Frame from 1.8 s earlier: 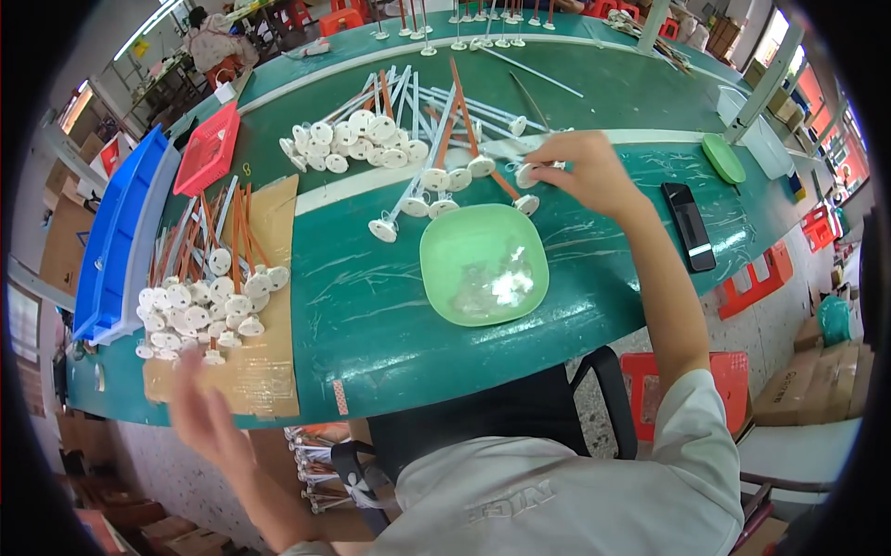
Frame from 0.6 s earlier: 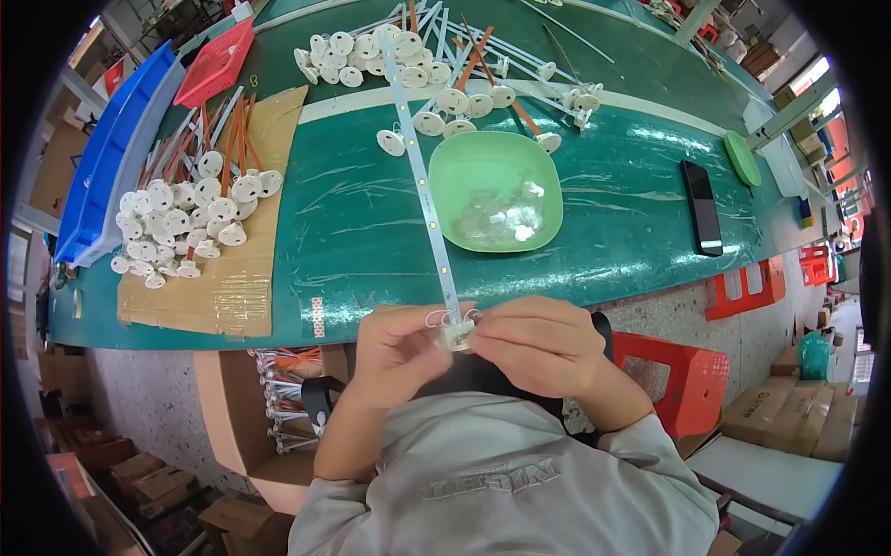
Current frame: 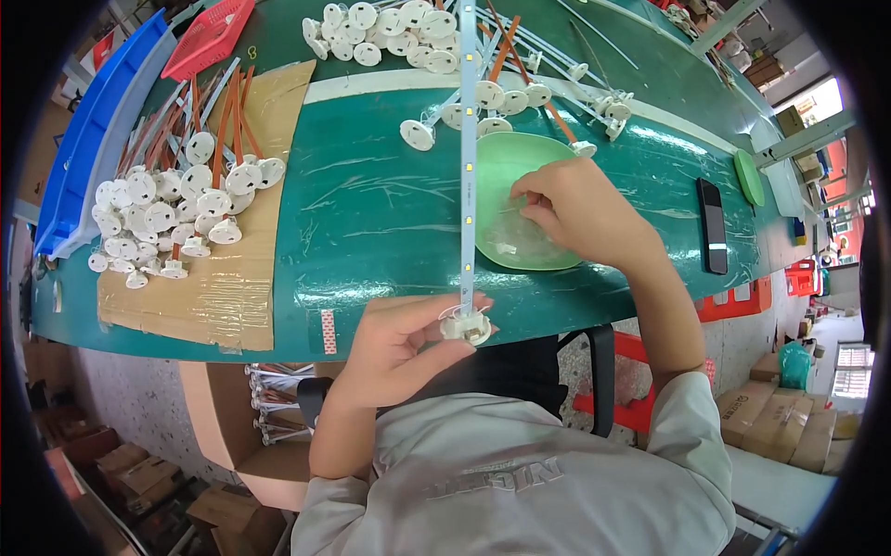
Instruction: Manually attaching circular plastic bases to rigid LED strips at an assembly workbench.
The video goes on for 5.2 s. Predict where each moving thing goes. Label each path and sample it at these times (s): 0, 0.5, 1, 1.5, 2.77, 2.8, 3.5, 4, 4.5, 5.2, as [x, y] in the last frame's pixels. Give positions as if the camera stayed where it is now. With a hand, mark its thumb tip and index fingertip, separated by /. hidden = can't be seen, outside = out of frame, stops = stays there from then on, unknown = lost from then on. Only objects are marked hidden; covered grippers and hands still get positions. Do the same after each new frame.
LED strip with round white base: [468, 174] [463, 173] [439, 178] [430, 173] [373, 411] [372, 410] [373, 379] [406, 398] [316, 361] [115, 162]
left hand: [462, 344]/[479, 301] [466, 346]/[478, 299] [459, 339]/[470, 293] [458, 334]/[467, 290] [456, 451]/[411, 390] [457, 452]/[414, 390] [473, 437]/[438, 378] [496, 469]/[470, 407] [497, 439]/[474, 399] [96, 185]/[96, 200]
right hand: [532, 209]/[526, 200] [546, 222]/[541, 214] [560, 209]/[550, 200] [559, 220]/[544, 207] [495, 412]/[498, 417] [494, 413]/[497, 417] [504, 415]/[512, 411] [517, 424]/[522, 425] [511, 405]/[510, 411] [541, 373]/[557, 372]

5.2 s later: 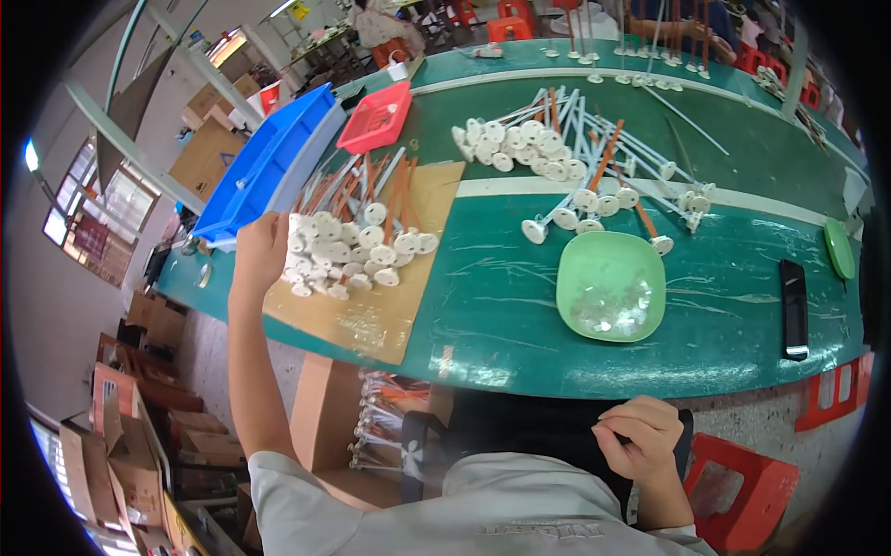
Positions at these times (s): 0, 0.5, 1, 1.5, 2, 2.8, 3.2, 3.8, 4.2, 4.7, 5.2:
LED strip with round white base: [613, 167] [613, 167] [632, 155] [616, 289] [551, 324] [527, 301] [509, 257] [516, 256] [488, 258] [451, 405] [454, 396]
left hand: [284, 216]/[279, 226] [406, 325]/[391, 309] [464, 344]/[462, 350] [594, 447]/[603, 409] [549, 477]/[561, 436] [522, 466]/[547, 422] [516, 394]/[532, 363] [529, 399]/[538, 366] [531, 390]/[539, 356] [526, 463]/[523, 397] [533, 471]/[541, 414]
right hand: [592, 426]/[605, 426] [665, 283]/[671, 281] [652, 236]/[658, 223] [614, 455]/[611, 441] [564, 461]/[564, 464] [568, 457]/[565, 454] [611, 264]/[600, 257] [619, 270]/[606, 269] [616, 293]/[606, 288] [547, 448]/[550, 440] [549, 458]/[551, 449]

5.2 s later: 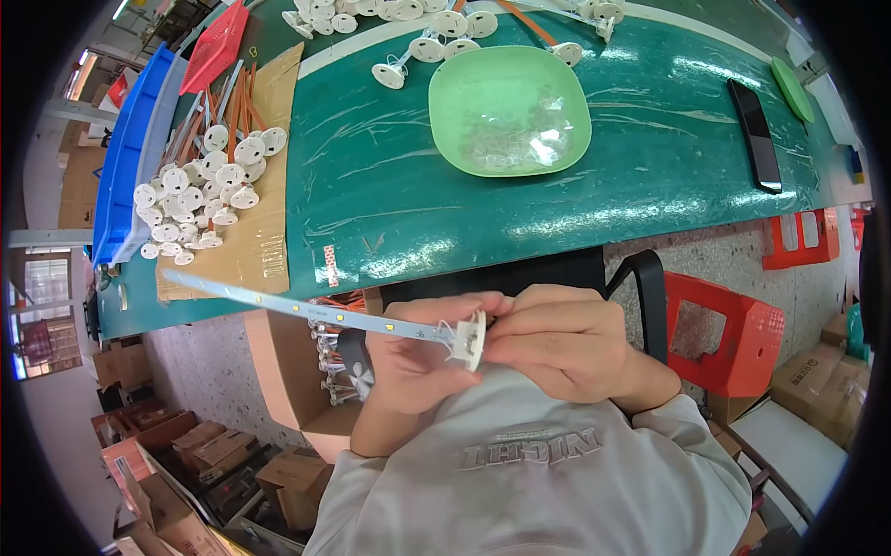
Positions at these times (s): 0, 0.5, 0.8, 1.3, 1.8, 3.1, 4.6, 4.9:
LED strip with round white base: [327, 314] [346, 342] [343, 331] [318, 380] [279, 371] hidden hidden hidden
left hand: [479, 379]/[462, 300] [485, 393]/[457, 310] [492, 375]/[466, 302] [490, 313]/[453, 257] [464, 302]/[434, 258] [412, 48]/[396, 38] [419, 90]/[431, 48] [432, 100]/[441, 61]
right hand: [496, 356]/[492, 347] [501, 343]/[506, 342] [506, 335]/[506, 337] [516, 306]/[519, 292] [477, 309]/[475, 303] [477, 5]/[459, 2] [470, 55]/[458, 32] [463, 72]/[452, 49]

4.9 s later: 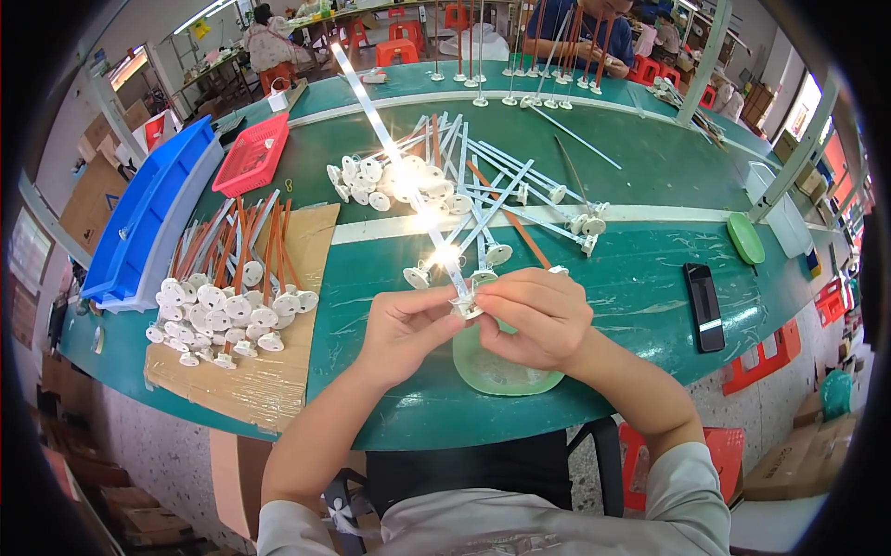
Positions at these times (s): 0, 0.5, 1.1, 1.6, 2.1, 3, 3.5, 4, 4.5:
LED strip with round white base: [401, 174] [415, 173] [556, 173] [455, 163] [502, 176] [539, 235] [484, 227] [486, 183] [474, 187]
left hand: [456, 321]/[466, 287] [450, 317]/[463, 284] [464, 315]/[458, 290] [463, 313]/[459, 281] [464, 316]/[457, 284] [455, 322]/[453, 295] [453, 300]/[445, 280] [455, 310]/[454, 271] [454, 311]/[455, 275]
right hand: [485, 309]/[486, 300] [485, 308]/[481, 297] [474, 294]/[475, 289] [493, 269]/[479, 256] [482, 285]/[476, 270] [482, 315]/[476, 305] [504, 266]/[506, 257] [479, 294]/[479, 276] [484, 289]/[477, 281]

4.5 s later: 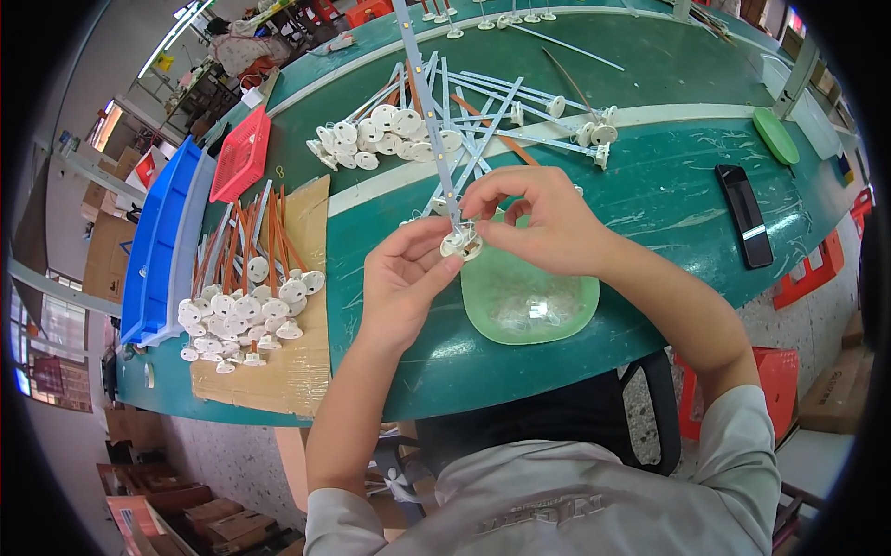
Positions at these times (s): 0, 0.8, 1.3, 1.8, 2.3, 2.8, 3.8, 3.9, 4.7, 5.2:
LED strip with round white base: [429, 118] [461, 130] [458, 129] [409, 125] [280, 310] [295, 317] [415, 472] [417, 472] [379, 455] [386, 490]
left hand: [455, 259]/[449, 219] [463, 266]/[458, 234] [460, 261]/[456, 231] [434, 248]/[428, 223] [403, 372]/[381, 336] [435, 367]/[415, 335] [501, 486]/[462, 429] [505, 491]/[467, 433] [507, 508]/[494, 459] [509, 499]/[475, 454]
right hand: [483, 228]/[474, 221] [482, 227]/[482, 219] [485, 201]/[486, 194] [534, 127]/[531, 140] [555, 247]/[537, 233] [542, 266]/[533, 263] [549, 452]/[548, 450] [535, 458]/[534, 457] [520, 493]/[515, 487] [518, 482]/[514, 484]

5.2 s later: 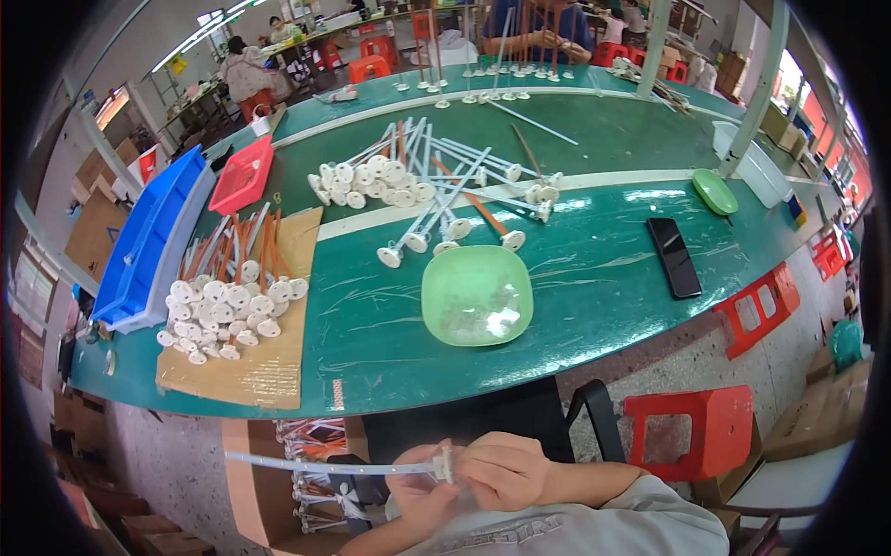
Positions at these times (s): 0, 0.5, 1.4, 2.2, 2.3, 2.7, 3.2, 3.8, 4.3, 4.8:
LED strip with round white base: [341, 468] [331, 461] [196, 263] hidden hidden hidden hidden hidden hidden hidden
LED strip with round white base: [454, 193] [454, 193] [454, 193] [454, 193] [454, 193] [446, 179] [418, 326] [398, 318] [356, 289] [334, 279]
left hand: [455, 491]/[425, 448] [440, 484]/[408, 443] [176, 281]/[171, 286] [277, 376]/[277, 358] [332, 363]/[333, 352] [331, 355]/[328, 349] [450, 457]/[461, 416] [466, 442]/[468, 398] [451, 411]/[449, 370] [422, 382]/[409, 340]
right hand: [463, 467]/[459, 463] [456, 467]/[450, 459] [565, 314]/[570, 308] [482, 233]/[490, 224] [428, 241]/[434, 226] [430, 231]/[438, 227] [478, 452]/[467, 443] [483, 421]/[490, 412] [474, 387]/[475, 384] [484, 296]/[486, 291]

